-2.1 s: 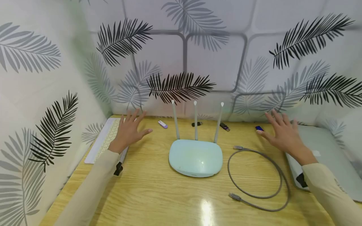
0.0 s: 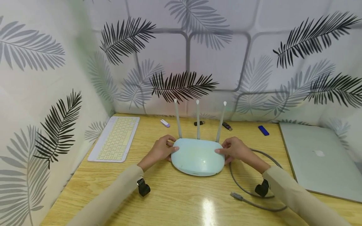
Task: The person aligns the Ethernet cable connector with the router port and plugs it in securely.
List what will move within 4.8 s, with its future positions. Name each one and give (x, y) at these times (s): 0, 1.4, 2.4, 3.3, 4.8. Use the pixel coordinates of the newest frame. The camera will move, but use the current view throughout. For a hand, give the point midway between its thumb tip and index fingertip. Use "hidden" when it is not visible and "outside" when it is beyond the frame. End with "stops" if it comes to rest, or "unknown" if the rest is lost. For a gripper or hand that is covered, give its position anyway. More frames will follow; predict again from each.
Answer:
white router with three antennas: (198, 156) (191, 154) (185, 153) stops
left hand: (179, 142) (181, 131) (188, 128) (180, 123) (190, 171)
right hand: (216, 147) (209, 160) (193, 168) (208, 174) (194, 130)

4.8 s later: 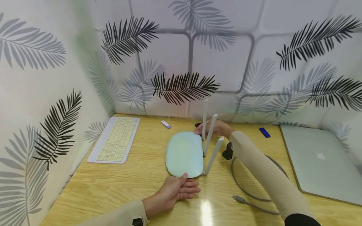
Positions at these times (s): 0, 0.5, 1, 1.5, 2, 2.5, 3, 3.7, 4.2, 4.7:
white router with three antennas: (185, 154) (188, 154) (188, 149) (193, 145) (195, 144) stops
left hand: (191, 173) (190, 171) (177, 160) (172, 145) (174, 137) (177, 136) stops
right hand: (195, 131) (202, 133) (208, 135) (214, 142) (217, 147) (218, 148) (216, 149) (219, 148) (231, 160) (238, 190)

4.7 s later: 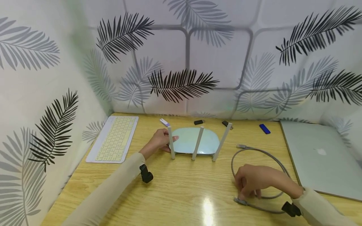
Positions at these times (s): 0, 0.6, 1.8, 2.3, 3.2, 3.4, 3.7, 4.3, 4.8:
gray Ethernet cable: (267, 198) (265, 194) (256, 191) (254, 193) (237, 205) (235, 206) (233, 211) (224, 213) (218, 210)
right hand: (237, 188) (230, 184) (216, 162) (214, 163) (205, 167) (206, 164) (207, 163) (194, 162) (191, 158)

